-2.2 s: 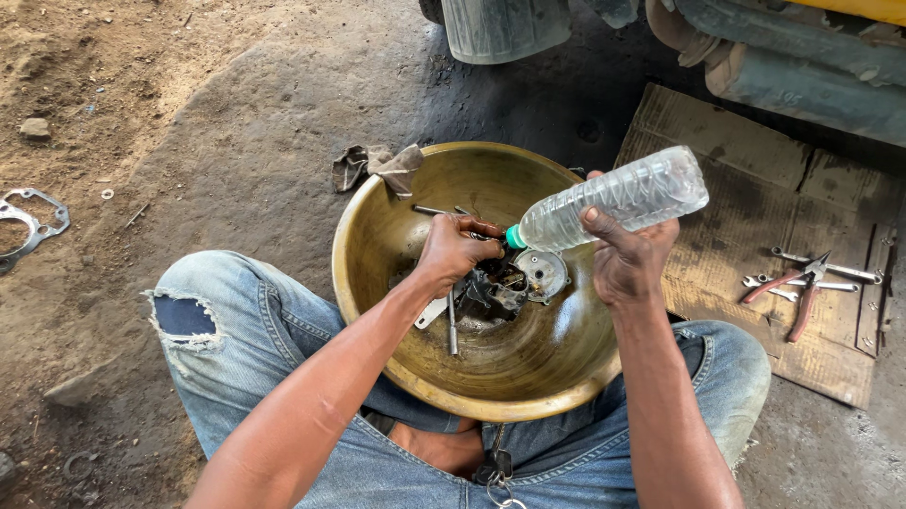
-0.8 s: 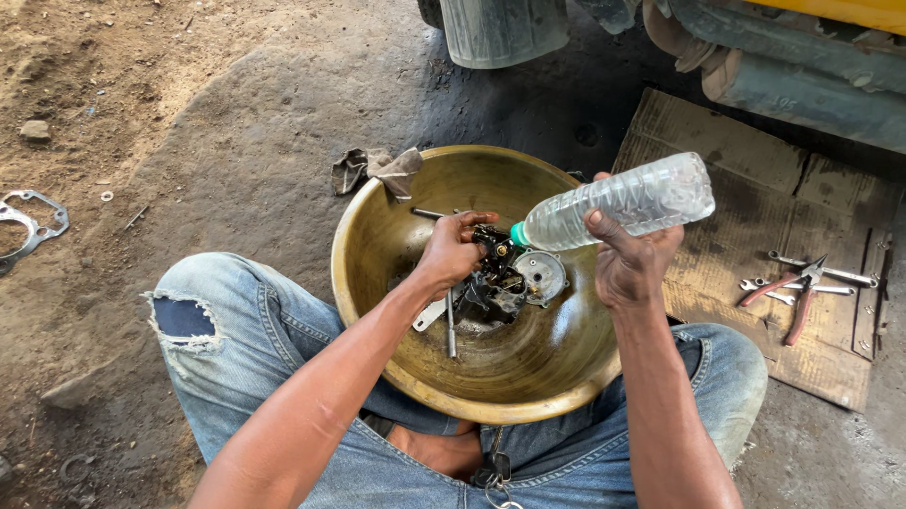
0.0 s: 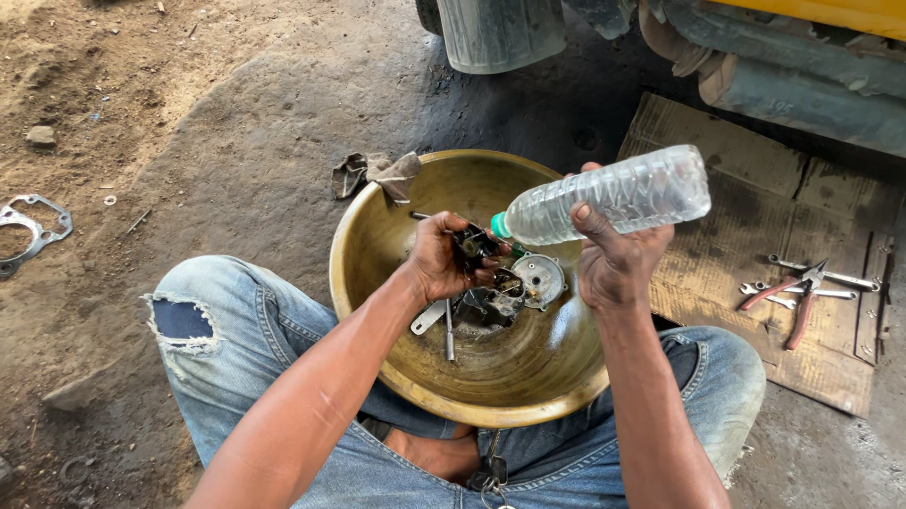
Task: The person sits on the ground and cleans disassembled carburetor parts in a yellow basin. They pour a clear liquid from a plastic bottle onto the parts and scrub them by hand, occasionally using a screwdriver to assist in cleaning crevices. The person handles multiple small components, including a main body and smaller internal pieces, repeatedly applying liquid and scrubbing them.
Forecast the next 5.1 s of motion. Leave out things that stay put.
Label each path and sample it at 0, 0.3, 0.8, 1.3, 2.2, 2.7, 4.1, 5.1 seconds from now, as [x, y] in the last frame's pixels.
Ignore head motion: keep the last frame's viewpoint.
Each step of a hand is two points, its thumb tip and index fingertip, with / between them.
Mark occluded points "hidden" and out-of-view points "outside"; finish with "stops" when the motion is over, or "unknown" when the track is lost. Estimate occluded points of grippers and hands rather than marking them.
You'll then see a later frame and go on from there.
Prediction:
clear plastic bottle with green cap: [606, 199] [611, 200] [602, 203] [599, 206] [625, 204] [638, 205] [622, 205] [630, 209]
black cover with brass center: [474, 246] [480, 256] [475, 251] [485, 236] [497, 253] [487, 234] [483, 275] [490, 242]
left hand: [461, 223]/[490, 236] [486, 244]/[509, 233] [491, 231]/[490, 249] [493, 251]/[508, 247] [483, 253]/[485, 248] [468, 230]/[466, 221] [472, 262]/[484, 244] [470, 223]/[473, 211]
right hand: [578, 210]/[614, 172] [585, 210]/[620, 169] [576, 214]/[612, 178] [570, 219]/[607, 180] [635, 189]/[638, 184] [673, 186]/[650, 184] [609, 204]/[645, 175] [643, 192]/[647, 187]

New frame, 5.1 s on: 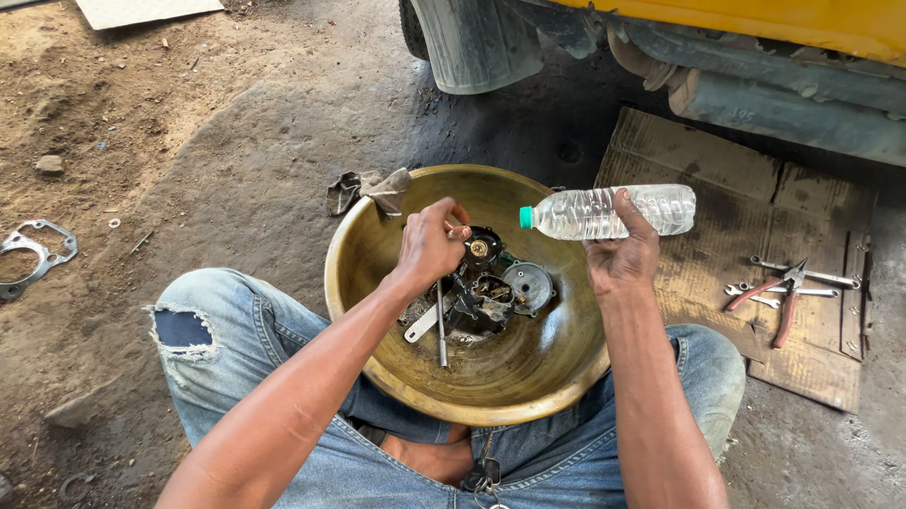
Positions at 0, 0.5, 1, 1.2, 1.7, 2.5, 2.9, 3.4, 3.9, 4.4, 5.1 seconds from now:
clear plastic bottle with green cap: [610, 212] [612, 214] [610, 217] [610, 212] [726, 195] [738, 224] [655, 201] [622, 209] [614, 211] [613, 209] [634, 198]
black cover with brass center: [480, 249] [484, 235] [486, 231] [482, 232] [523, 199] [615, 218] hidden hidden hidden hidden hidden
carburetor body with flat silver bracket: [484, 304] [484, 304] [484, 304] [484, 304] [484, 304] [484, 304] [484, 304] [469, 352] [482, 320] stops
metal T-handle socket wrench: [440, 305] [440, 305] [440, 305] [440, 305] [440, 305] [440, 305] [440, 305] [440, 305] [440, 295] [436, 297] [450, 336]
left hand: [460, 232]/[462, 221] [450, 249]/[472, 224] [464, 238]/[479, 227] [460, 237]/[477, 226] [517, 199]/[514, 184] [494, 226]/[510, 211] [496, 263]/[492, 239] [496, 356]/[473, 326] [444, 247]/[454, 240] [425, 254]/[423, 251] [466, 238]/[480, 240]
right hand: [620, 195]/[625, 191] [619, 197]/[625, 194] [621, 197]/[627, 195] [632, 194]/[624, 199] [761, 177]/[711, 173] [775, 213]/[713, 204] [695, 174]/[640, 185] [652, 177]/[606, 195] [642, 177]/[595, 197] [640, 176]/[595, 194] [632, 184]/[629, 182]

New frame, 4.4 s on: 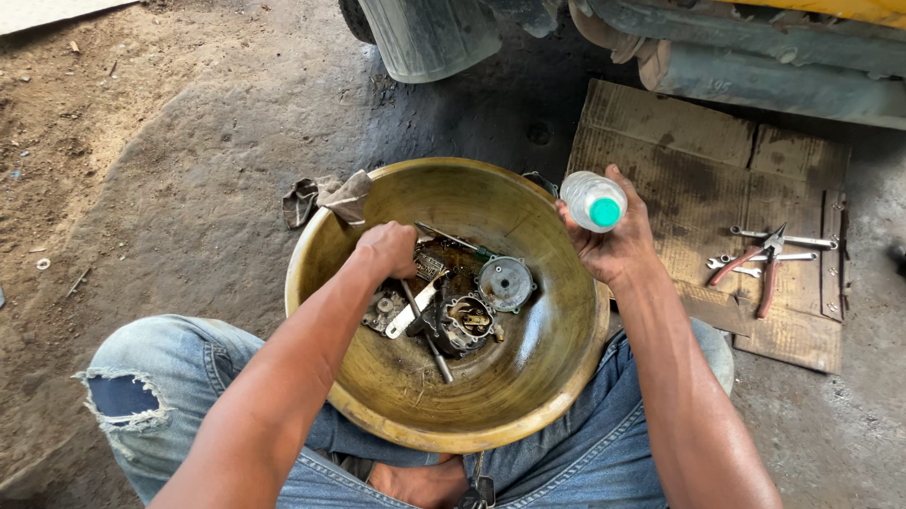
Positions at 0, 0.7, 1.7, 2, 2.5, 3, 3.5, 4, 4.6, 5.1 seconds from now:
clear plastic bottle with green cap: [593, 201] [615, 191] [580, 209] [569, 214] [560, 216] [554, 219] stops
small metal coil spring: hidden [448, 262] [458, 287] [459, 275] hidden hidden hidden hidden hidden hidden
metal T-handle socket wrench: [415, 308] [433, 356] stops
left hand: [398, 262]/[396, 259] [440, 246]/[455, 245] [465, 256]/[464, 270] [454, 245]/[461, 275] [466, 252]/[468, 279] [468, 269]/[474, 269] [483, 271]/[483, 266] [467, 256]/[482, 261] [460, 249]/[473, 264] [460, 242]/[468, 266]
right hand: [618, 164]/[572, 186] [613, 178]/[608, 173] [555, 218]/[579, 194] [540, 225]/[570, 194] [527, 236]/[552, 204] [520, 241]/[546, 209] [515, 242]/[540, 210] [513, 241]/[539, 204] stops

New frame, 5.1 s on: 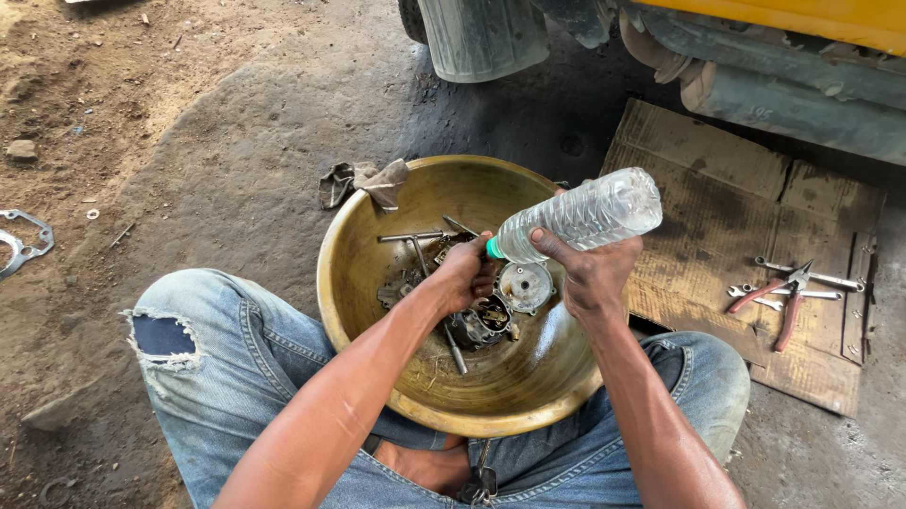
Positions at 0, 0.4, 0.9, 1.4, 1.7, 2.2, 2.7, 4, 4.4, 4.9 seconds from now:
clear plastic bottle with green cap: [578, 218] [585, 213] [584, 215] [592, 213] [586, 214] [583, 213] [584, 213] [603, 213] [603, 210] [611, 211]
left hand: [484, 234]/[490, 257] [496, 247]/[503, 254] [503, 254]/[503, 269] [484, 220]/[486, 253] [474, 221]/[481, 255] [471, 219]/[474, 254] [473, 220]/[482, 242] [479, 261]/[500, 240] [488, 269]/[498, 242] [481, 233]/[487, 254]
right hand: [538, 234]/[570, 197] [552, 227]/[583, 194] [552, 229]/[588, 191] [563, 223]/[600, 186] [557, 227]/[593, 188] [554, 227]/[592, 188] [554, 227]/[587, 189] [575, 223]/[611, 183] [571, 219]/[606, 186] [585, 214]/[614, 188]

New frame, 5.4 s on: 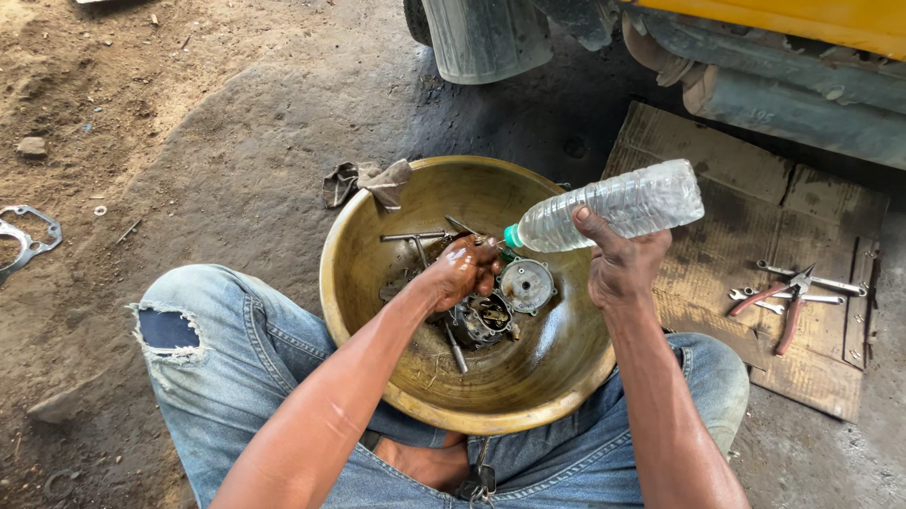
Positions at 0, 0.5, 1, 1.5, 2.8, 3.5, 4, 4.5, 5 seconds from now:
left hand: [493, 240]/[495, 254] [479, 220]/[483, 253] [476, 220]/[499, 244] [479, 233]/[492, 237] [440, 210]/[443, 208] [481, 236]/[481, 242] [498, 249]/[487, 258] [497, 256]/[486, 261] [485, 241]/[491, 246]
right hand: [583, 213]/[615, 187] [585, 215]/[615, 189] [595, 212]/[624, 188] [601, 207]/[631, 190] [614, 197]/[605, 198] [607, 198]/[603, 200] [581, 212]/[625, 182] [588, 210]/[614, 193] [595, 209]/[618, 193]

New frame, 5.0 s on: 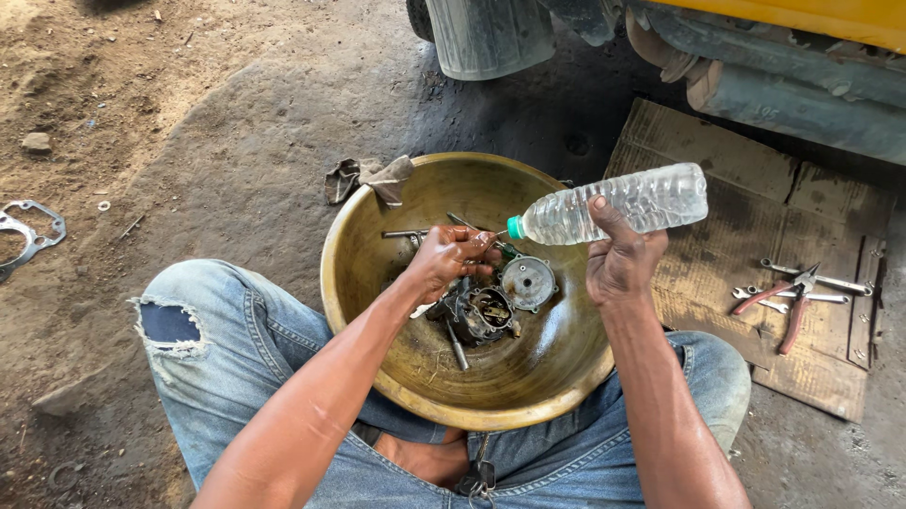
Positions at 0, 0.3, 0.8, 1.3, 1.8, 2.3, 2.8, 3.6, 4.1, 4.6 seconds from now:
left hand: [486, 237]/[492, 243] [490, 239]/[486, 246] [481, 234]/[474, 241] [486, 227]/[473, 247] [497, 245]/[491, 249] [484, 228]/[482, 237] [471, 233]/[487, 234] [483, 238]/[496, 245] stops
right hand: [596, 204]/[620, 189] [596, 204]/[618, 190] [601, 205]/[612, 196] [595, 205]/[609, 196] [589, 207]/[611, 193] [589, 213]/[622, 186] [593, 211]/[628, 186] [591, 214]/[620, 185] [581, 215]/[617, 183] [581, 216]/[615, 183]

